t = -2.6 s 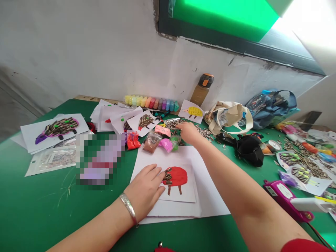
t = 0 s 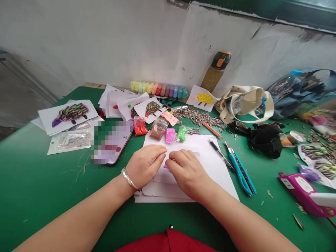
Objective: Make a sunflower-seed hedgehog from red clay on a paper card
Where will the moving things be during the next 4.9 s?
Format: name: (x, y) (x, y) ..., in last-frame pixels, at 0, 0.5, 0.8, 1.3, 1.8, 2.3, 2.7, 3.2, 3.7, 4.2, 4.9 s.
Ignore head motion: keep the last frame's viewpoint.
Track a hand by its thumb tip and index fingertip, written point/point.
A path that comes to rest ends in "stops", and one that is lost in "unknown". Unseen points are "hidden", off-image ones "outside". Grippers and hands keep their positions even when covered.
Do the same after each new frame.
left hand: (164, 153)/(169, 151) (164, 154)/(169, 153) (164, 155)/(169, 154) (167, 158)/(172, 156) (171, 165)/(177, 160) (171, 166)/(177, 160) (172, 167)/(177, 161) (172, 167)/(179, 162) (172, 168)/(179, 161) (171, 168)/(178, 160) (170, 168)/(177, 160)
right hand: (173, 164)/(169, 167) (177, 170)/(171, 172) (180, 170)/(176, 174) (191, 155)/(183, 154) (186, 157)/(181, 160) (185, 156)/(180, 160) (184, 157)/(180, 162) (185, 156)/(182, 159) (184, 157)/(183, 163) (194, 147)/(190, 150) (193, 130)/(190, 134)

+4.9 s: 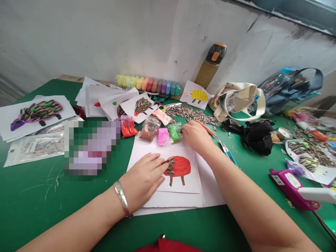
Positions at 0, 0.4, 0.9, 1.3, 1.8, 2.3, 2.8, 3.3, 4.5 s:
sunflower seed: hidden (190, 140) (173, 166) (179, 164) (175, 164) (174, 164) (173, 164) (176, 165) hidden
left hand: (163, 175)/(170, 165) (164, 176)/(172, 167) (169, 175)/(172, 163) (166, 172)/(171, 169) (165, 171)/(169, 168) (164, 171)/(168, 169) (165, 172)/(169, 170) (165, 171)/(169, 171) (168, 174)/(171, 175)
right hand: (187, 131)/(184, 135) (195, 141)/(190, 143) (178, 166)/(173, 170) (180, 160)/(178, 165) (181, 163)/(175, 166) (179, 162)/(175, 165) (177, 163)/(175, 167) (180, 163)/(180, 170) (173, 171)/(165, 172)

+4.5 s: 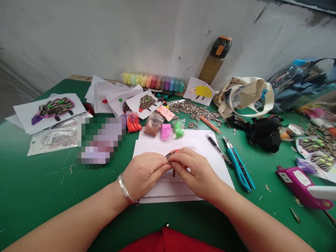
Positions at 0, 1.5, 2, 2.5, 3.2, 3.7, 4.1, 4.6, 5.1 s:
sunflower seed: hidden hidden hidden hidden (195, 125) (193, 138) (180, 165) stops
left hand: (170, 165)/(173, 167) (167, 161)/(169, 152) stops
right hand: (175, 163)/(167, 164) (183, 162)/(181, 166) (180, 162)/(179, 167) (182, 162)/(180, 166) (201, 129)/(196, 134) (198, 138)/(192, 140) (185, 166)/(178, 168) stops

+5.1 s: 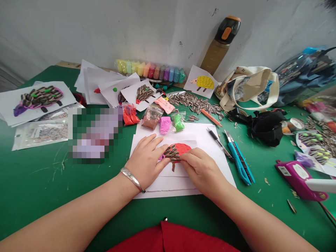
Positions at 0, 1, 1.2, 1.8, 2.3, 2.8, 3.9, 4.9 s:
sunflower seed: hidden hidden hidden hidden hidden (194, 119) (198, 110) (177, 143)
right hand: (185, 160)/(178, 162) (183, 160)/(179, 164) (182, 160)/(178, 164) (185, 159)/(182, 163) (200, 126)/(195, 134) (201, 121)/(197, 130) (203, 117)/(197, 119) (183, 141)/(178, 145)

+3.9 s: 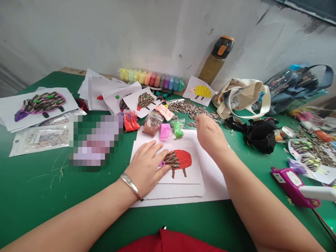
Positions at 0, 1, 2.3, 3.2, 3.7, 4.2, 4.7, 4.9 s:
sunflower seed: (197, 118) (177, 150) (179, 150) hidden hidden hidden hidden hidden
sunflower seed: hidden hidden hidden (193, 124) (200, 119) (179, 154) stops
right hand: (201, 125)/(195, 126) (183, 148)/(178, 152) (183, 149)/(180, 154) (198, 125)/(194, 128) (202, 126)/(198, 128) (186, 153)/(178, 155) (183, 153)/(178, 154) (183, 152)/(180, 155)

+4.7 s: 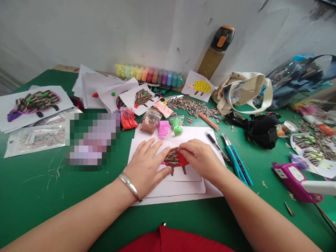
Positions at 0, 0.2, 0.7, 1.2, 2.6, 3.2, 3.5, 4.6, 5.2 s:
sunflower seed: hidden hidden hidden hidden hidden (188, 124) (187, 129) (181, 155) (179, 156)
right hand: (182, 150)/(178, 152) (183, 149)/(179, 153) (181, 151)/(177, 156) (179, 151)/(175, 156) (196, 121)/(190, 125) (193, 124)/(192, 128) (197, 126)/(193, 127) (187, 155)/(180, 156) (184, 155)/(175, 157)

